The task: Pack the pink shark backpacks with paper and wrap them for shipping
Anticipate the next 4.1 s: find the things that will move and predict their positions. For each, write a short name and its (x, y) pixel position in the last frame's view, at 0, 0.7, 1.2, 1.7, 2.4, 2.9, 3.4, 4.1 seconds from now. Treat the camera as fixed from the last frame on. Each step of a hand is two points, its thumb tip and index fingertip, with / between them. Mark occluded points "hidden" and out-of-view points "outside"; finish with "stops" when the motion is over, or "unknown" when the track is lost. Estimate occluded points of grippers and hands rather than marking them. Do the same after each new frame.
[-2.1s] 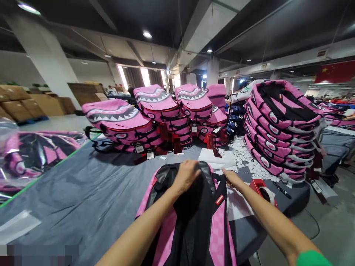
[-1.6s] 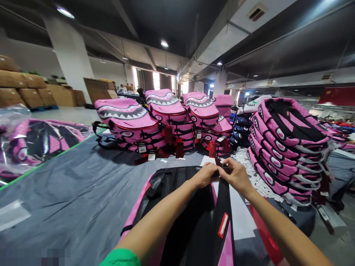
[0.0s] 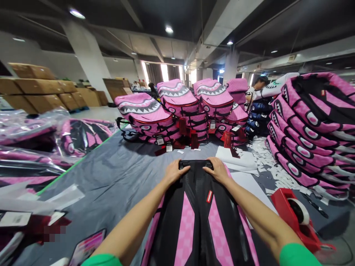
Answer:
pink shark backpack: (199, 220) outside (195, 243) (199, 227) (198, 214) (199, 203) (202, 211) (199, 219)
left hand: (189, 165)/(184, 161) (180, 202)/(179, 194) (187, 177)/(183, 171) (203, 190)/(192, 177) (202, 184)/(196, 172) (196, 177)/(191, 166) (202, 193)/(201, 194) (203, 218)/(199, 201)
right hand: (202, 167)/(205, 161) (202, 195)/(199, 186) (195, 178)/(196, 172) (208, 169)/(204, 164) (199, 168)/(196, 164) (172, 177)/(167, 173) (196, 205)/(188, 199) outside

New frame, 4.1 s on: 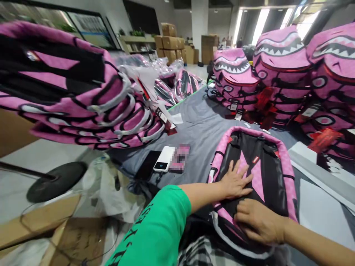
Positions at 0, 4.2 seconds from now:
pink shark backpack: (252, 191) outside
left hand: (253, 192)/(254, 178) (39, 71)/outside
right hand: (244, 222)/(237, 222) (181, 155)/(176, 148)

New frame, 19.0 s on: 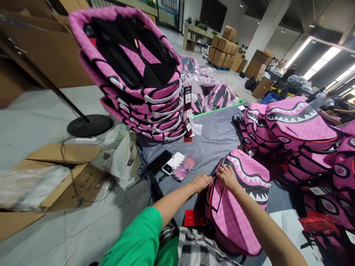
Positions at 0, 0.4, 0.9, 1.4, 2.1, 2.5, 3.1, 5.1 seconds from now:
pink shark backpack: (239, 199) (241, 195) (236, 200) (232, 207) (245, 207) outside outside (265, 207)
left hand: (213, 182)/(211, 184) (228, 247)/(222, 251) (228, 262)/(227, 253) (214, 248)/(215, 252) outside outside outside outside
right hand: (218, 174)/(217, 176) (220, 177)/(217, 174) (231, 252)/(225, 245) (271, 225)/(267, 227) outside/(265, 261) outside outside outside

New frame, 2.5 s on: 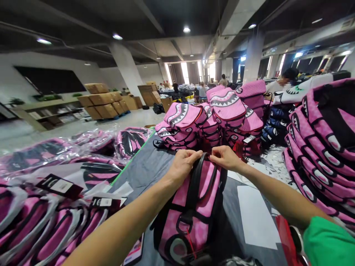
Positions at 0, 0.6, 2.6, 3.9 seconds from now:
pink shark backpack: (191, 207) (188, 206) (169, 188) (169, 188)
white paper sheet: (257, 216) (257, 216) (254, 212) (185, 208)
left hand: (204, 149)/(197, 162) (205, 147)/(198, 159) (211, 229)/(220, 220) (161, 205)/(167, 204)
right hand: (210, 156)/(217, 159) (213, 182)/(225, 188) (256, 219)/(258, 224) (212, 188)/(214, 195)

